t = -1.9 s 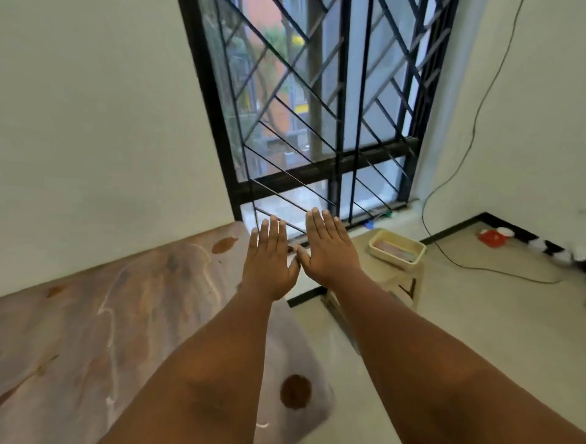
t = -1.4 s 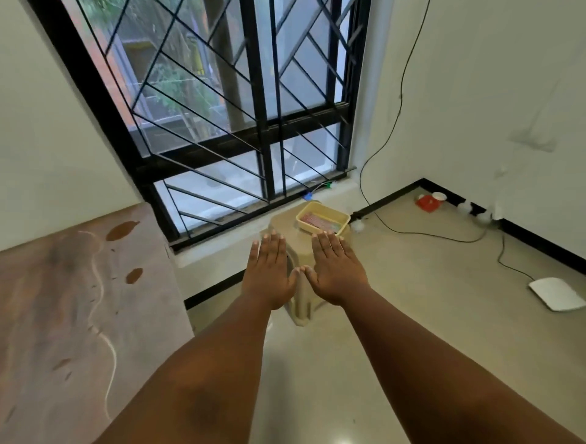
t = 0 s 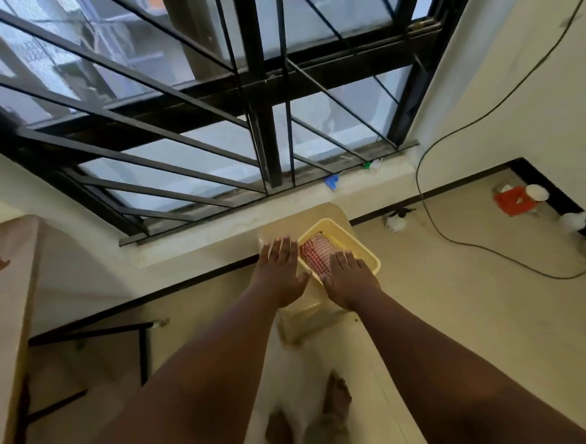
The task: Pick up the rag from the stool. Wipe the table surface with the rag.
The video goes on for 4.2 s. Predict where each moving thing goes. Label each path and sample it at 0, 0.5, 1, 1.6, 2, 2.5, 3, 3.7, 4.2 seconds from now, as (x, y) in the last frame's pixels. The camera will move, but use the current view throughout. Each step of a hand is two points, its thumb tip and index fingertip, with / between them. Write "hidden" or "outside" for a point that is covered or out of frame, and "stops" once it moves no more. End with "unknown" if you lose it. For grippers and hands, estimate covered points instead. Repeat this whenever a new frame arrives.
red checkered and green rag: (319, 252) (319, 252) (321, 254) (320, 248) (308, 257) (148, 395) outside outside outside
left hand: (308, 267)/(294, 235) (298, 258)/(288, 233) (298, 257)/(289, 234) (294, 256)/(281, 232) (267, 266)/(248, 238) (99, 377)/(61, 338) outside outside outside
right hand: (323, 274)/(332, 250) (326, 267)/(329, 256) (308, 263)/(326, 251) (323, 253)/(318, 247) (305, 260)/(318, 267) (122, 382)/(131, 400) outside outside outside

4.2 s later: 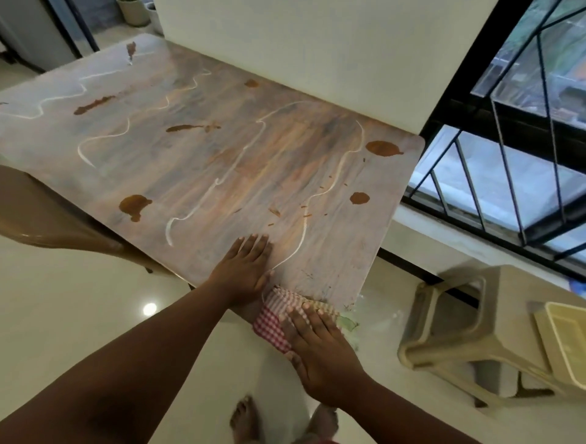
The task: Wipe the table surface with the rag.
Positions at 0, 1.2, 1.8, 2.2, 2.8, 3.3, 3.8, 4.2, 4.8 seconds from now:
red checkered and green rag: (295, 318) (294, 304) (315, 282) (300, 309) (338, 243) (345, 242) (327, 275) (361, 211) (359, 218)
left hand: (273, 268)/(271, 237) (269, 261)/(273, 233) (269, 261)/(273, 234) (270, 260)/(273, 232) (270, 261)/(273, 233) (275, 255)/(272, 235) (277, 254)/(271, 233) (276, 252)/(270, 233) (295, 234)/(290, 211)
right hand: (291, 355)/(286, 323) (287, 333)/(283, 303) (316, 306)/(312, 278) (296, 342)/(292, 310) (334, 261)/(335, 237) (338, 261)/(331, 238) (327, 313)/(311, 288) (361, 228)/(363, 203) (364, 239)/(357, 215)

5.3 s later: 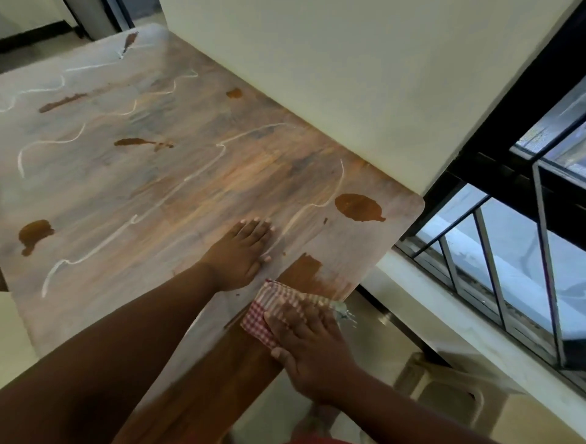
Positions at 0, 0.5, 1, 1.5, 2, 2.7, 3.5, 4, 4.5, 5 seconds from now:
red checkered and green rag: (286, 311) (356, 235) (354, 242) (372, 218) (394, 199) (393, 195) (383, 198) (384, 189) (373, 176) (370, 179)
left hand: (269, 254)/(272, 224) (298, 227)/(295, 198) (298, 223)/(293, 197) (298, 220)/(293, 197) stops
right hand: (276, 347)/(271, 317) (347, 257)/(347, 229) (354, 266)/(348, 237) (366, 242)/(361, 219) (399, 215)/(390, 196) (395, 213)/(391, 190) (375, 217)/(375, 192) (373, 205)/(372, 184) (360, 189)/(358, 168) (358, 194)/(356, 170)

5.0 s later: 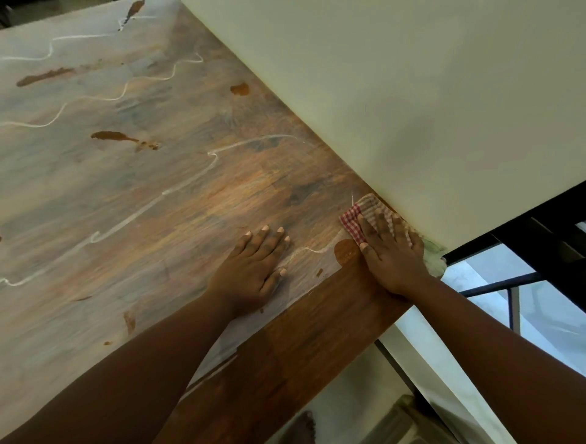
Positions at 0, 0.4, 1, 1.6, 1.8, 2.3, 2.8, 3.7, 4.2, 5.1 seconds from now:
red checkered and green rag: (383, 227) (368, 210) (350, 189) (355, 193) (344, 229) (343, 224) (269, 297) (215, 349) (254, 306) (109, 420)
left hand: (284, 267)/(287, 233) (285, 268)/(288, 235) (283, 266)/(286, 233) (284, 265)/(287, 232) (284, 266)/(284, 231) (285, 268)/(284, 232) (220, 269)/(235, 236) (218, 262)/(236, 236) stops
right hand: (365, 243)/(367, 213) (353, 223)/(353, 196) (334, 201)/(340, 175) (335, 202)/(343, 178) (325, 239)/(332, 209) (320, 232)/(331, 207) (243, 306)/(259, 271) (184, 357)/(202, 318) (226, 307)/(247, 276) (69, 416)/(116, 377)

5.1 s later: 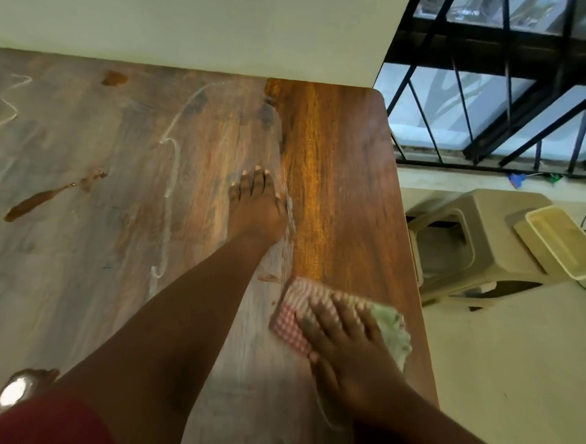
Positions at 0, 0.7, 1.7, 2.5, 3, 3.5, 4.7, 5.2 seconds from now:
red checkered and green rag: (335, 322) (339, 417) (354, 426) outside (292, 426) (229, 434) (260, 293) (234, 353)
left hand: (276, 195)/(263, 169) (279, 198)/(269, 173) (251, 324)/(243, 286) (252, 321)/(246, 281) (218, 294)/(212, 253) (232, 300)/(230, 257) (144, 256)/(139, 223) (131, 250)/(123, 217)
right hand: (313, 351)/(304, 312) outside/(300, 416) outside/(308, 408) outside outside/(260, 405) outside/(195, 428) (240, 308)/(227, 275) (205, 389)/(198, 347)

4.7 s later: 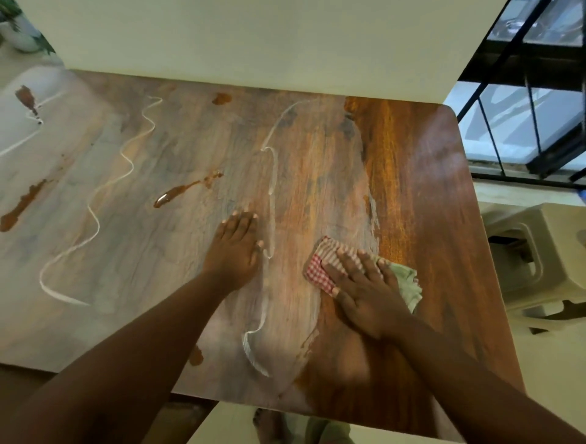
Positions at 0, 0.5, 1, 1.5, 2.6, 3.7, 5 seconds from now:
red checkered and green rag: (357, 274) (335, 322) (334, 270) (329, 386) (352, 232) (364, 231) (354, 162)
left hand: (259, 239)/(252, 213) (246, 234)/(239, 208) (247, 234)/(240, 207) (246, 235)/(241, 209) (247, 236)/(241, 207) (266, 225)/(255, 200) (308, 166)/(301, 147)
right hand: (338, 286)/(330, 257) (314, 347)/(302, 316) (315, 283)/(308, 253) (307, 415)/(296, 377) (331, 243)/(325, 217) (346, 247)/(333, 221) (340, 174)/(336, 151)

